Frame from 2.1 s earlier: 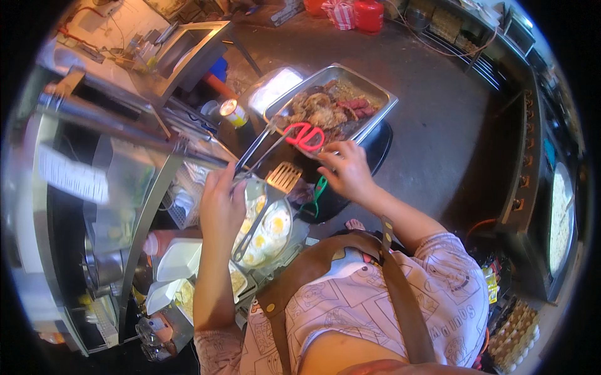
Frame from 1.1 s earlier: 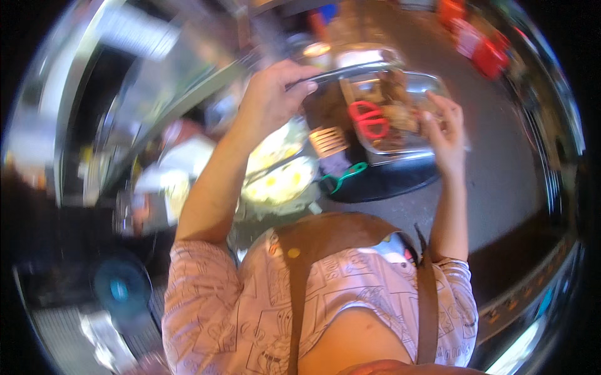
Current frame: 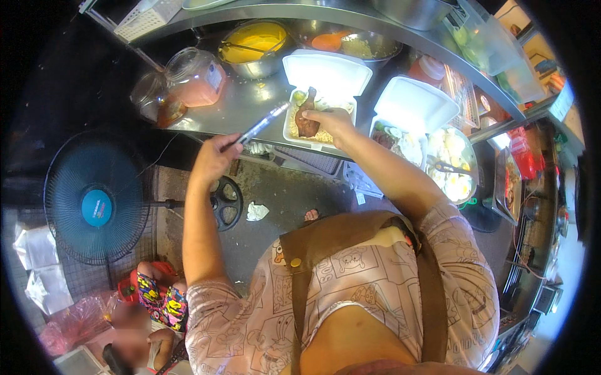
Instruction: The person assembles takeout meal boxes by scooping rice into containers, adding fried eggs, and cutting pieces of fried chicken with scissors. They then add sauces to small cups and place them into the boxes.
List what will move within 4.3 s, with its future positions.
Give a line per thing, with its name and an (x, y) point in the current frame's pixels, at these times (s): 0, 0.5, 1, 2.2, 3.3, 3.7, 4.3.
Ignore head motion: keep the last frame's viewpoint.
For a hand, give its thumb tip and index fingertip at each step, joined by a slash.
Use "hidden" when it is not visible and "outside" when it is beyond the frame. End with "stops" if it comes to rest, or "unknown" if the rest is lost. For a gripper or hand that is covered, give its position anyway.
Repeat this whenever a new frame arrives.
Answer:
metal tongs: (257, 128) (270, 132) (278, 125) (472, 159) (483, 212) (482, 218) (474, 257)
left hand: (239, 148)/(238, 137) (252, 150)/(249, 137) (258, 145)/(255, 133) (451, 165)/(454, 150) (473, 220)/(472, 211) (457, 236)/(467, 224) (416, 199)/(408, 204)
right hand: (302, 115)/(311, 118) (296, 117)/(314, 124) (320, 100)/(311, 93) (419, 268)/(405, 264) (429, 261)/(431, 255) (470, 223)/(463, 211) (476, 258)/(466, 254)

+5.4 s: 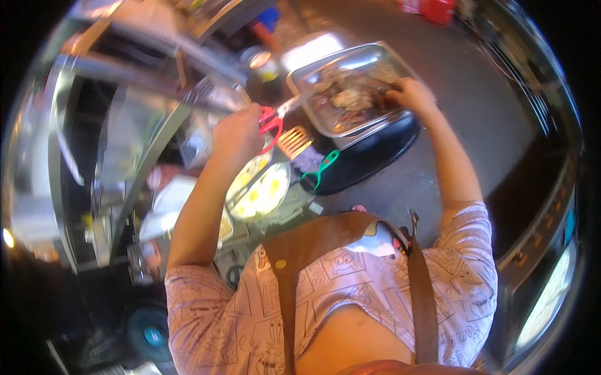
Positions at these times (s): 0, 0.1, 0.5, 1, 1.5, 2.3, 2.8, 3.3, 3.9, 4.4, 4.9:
metal tongs: (377, 83) (378, 79) (378, 52) (263, 202) (241, 237) (237, 222) (234, 215) (244, 213) (240, 213) stops
red-handled scissors: (277, 116) (251, 122) (235, 183) (223, 243) (230, 259) (233, 251) (222, 245) (228, 248) (238, 248) (232, 243) (224, 239)
fried chicken fillet: (346, 79) (339, 76) (337, 37) (241, 216) (216, 233) (219, 227) stops
left hand: (257, 133)/(253, 117) (240, 148)/(231, 134) (240, 201)/(233, 183) (226, 256)/(219, 234) (235, 271)/(235, 259) (241, 260)/(243, 254) (229, 251)/(234, 248) (235, 258)/(238, 249) (246, 258)/(248, 250) (239, 253)/(242, 247) (231, 247)/(236, 243)
right hand: (389, 92)/(395, 87) (388, 88)/(393, 84) (398, 67)/(398, 70) (283, 199)/(291, 198) (247, 241)/(254, 244) (247, 226)/(255, 229) (245, 214)/(254, 213) (253, 216)/(260, 217) (253, 216)/(259, 218) (250, 215)/(257, 216) (250, 212)/(257, 211)

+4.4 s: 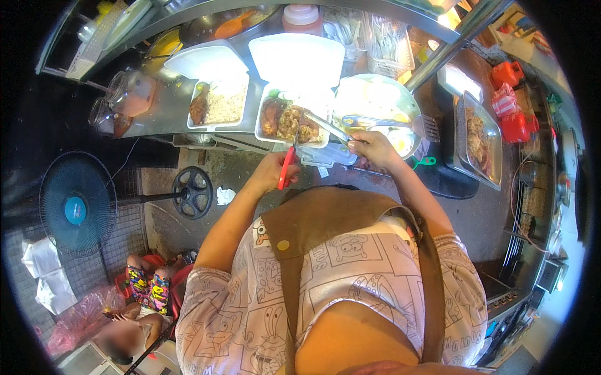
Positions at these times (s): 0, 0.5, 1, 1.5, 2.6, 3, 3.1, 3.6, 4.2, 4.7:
metal tongs: (332, 129) (334, 127) (350, 140) (341, 137) (340, 130) (351, 136) (351, 134) (349, 133) stops
red-handled scissors: (291, 153) (291, 143) (284, 164) (294, 167) (297, 144) (300, 158) (297, 171) (307, 161) (305, 155) (292, 157)
left hand: (297, 170)/(297, 165) (298, 159)/(298, 157) (289, 184)/(290, 170) (297, 182)/(296, 178) (302, 162)/(301, 158) (305, 179)/(305, 171) (300, 187)/(301, 176) (310, 179)/(310, 176) (310, 173)/(311, 167) (303, 169)/(299, 174)
right hand: (350, 145)/(352, 150) (353, 142)/(354, 145) (364, 152)/(362, 158) (358, 152)/(359, 156) (361, 138)/(364, 132) (371, 150)/(373, 154) (373, 149)/(375, 154) (373, 143)/(373, 143) (378, 134)/(377, 136) (366, 144)/(372, 135)

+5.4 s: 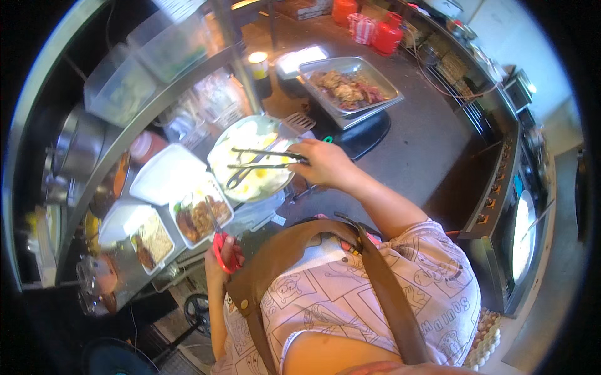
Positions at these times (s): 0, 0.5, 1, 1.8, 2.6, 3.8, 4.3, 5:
metal tongs: (269, 159) (375, 96) (352, 85) (378, 89) (389, 95) (361, 93) (281, 150) (203, 243)
red-handled scissors: (220, 239) (272, 195) (293, 175) (336, 114) (337, 116) (321, 123) (251, 204) (185, 268)
long fried chicken fillet: hidden (350, 90) (350, 90) (366, 81) (360, 92) (338, 85) (244, 149) (175, 250)
left hand: (230, 239)/(233, 241) (284, 195)/(282, 202) (307, 178)/(302, 186) (351, 114)/(341, 126) (346, 117)/(331, 130) (328, 133)/(329, 134) (263, 213)/(268, 210) (197, 275)/(195, 270)
right hand: (293, 168)/(293, 152) (389, 105)/(394, 104) (369, 91)/(369, 88) (397, 102)/(393, 92) (407, 101)/(406, 93) (380, 111)/(370, 107) (306, 161)/(299, 162) (212, 245)/(215, 243)

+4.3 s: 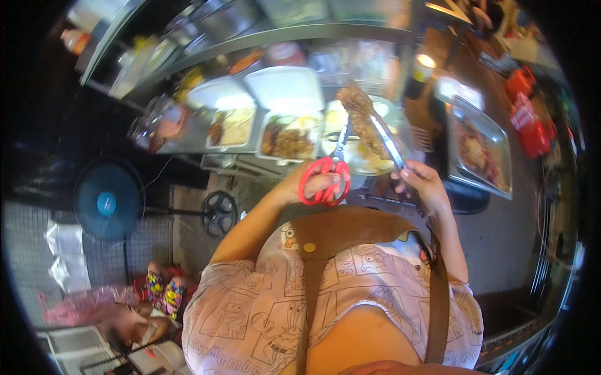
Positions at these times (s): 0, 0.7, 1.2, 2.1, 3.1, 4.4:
metal tongs: (390, 146) (270, 162) (258, 145) (269, 133) (263, 145) (264, 127)
red-handled scissors: (333, 164) (238, 168) (228, 154) (230, 160) (234, 165) (233, 158)
long fried chicken fillet: (362, 120) (243, 148) (236, 138) (244, 126) (238, 139) (239, 135)
left hand: (335, 178)/(341, 181) (242, 180)/(244, 175) (232, 162)/(238, 162) (233, 167)/(239, 166) (239, 172)/(242, 173) (238, 166)/(243, 166)
right hand: (401, 171)/(395, 168) (275, 168)/(279, 170) (268, 152)/(272, 157) (274, 137)/(276, 141) (268, 147)/(272, 151) (273, 127)/(277, 129)

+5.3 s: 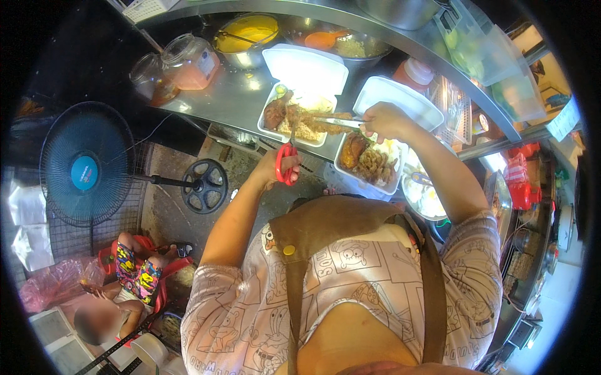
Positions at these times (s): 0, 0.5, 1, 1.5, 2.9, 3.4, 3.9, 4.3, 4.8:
metal tongs: (338, 119) (337, 124) (361, 135) (355, 135) (371, 136) (364, 132) (371, 129) (368, 129) (375, 127)
red-handled scissors: (289, 148) (293, 150) (303, 154) (303, 152) (310, 157) (309, 156) (300, 149) (308, 154) (299, 151)
long fried chicken fillet: (316, 122) (317, 125) (322, 123) (320, 125) (323, 122) (323, 128) (334, 121) (341, 116) (347, 113)
left hand: (299, 160)/(298, 162) (304, 155)/(305, 157) (308, 169)/(307, 160) (312, 162)/(312, 164) (317, 171)/(320, 163) (315, 168)/(317, 167) (311, 158)/(314, 158) (309, 173)/(310, 155) (295, 165)/(286, 141)
right hand: (364, 128)/(369, 133) (364, 131)/(369, 136) (362, 132)/(360, 138) (358, 135)/(358, 141) (375, 134)/(373, 141) (373, 137)/(373, 141) (380, 133)/(378, 138) (382, 139)/(373, 139) (383, 141)/(371, 131)

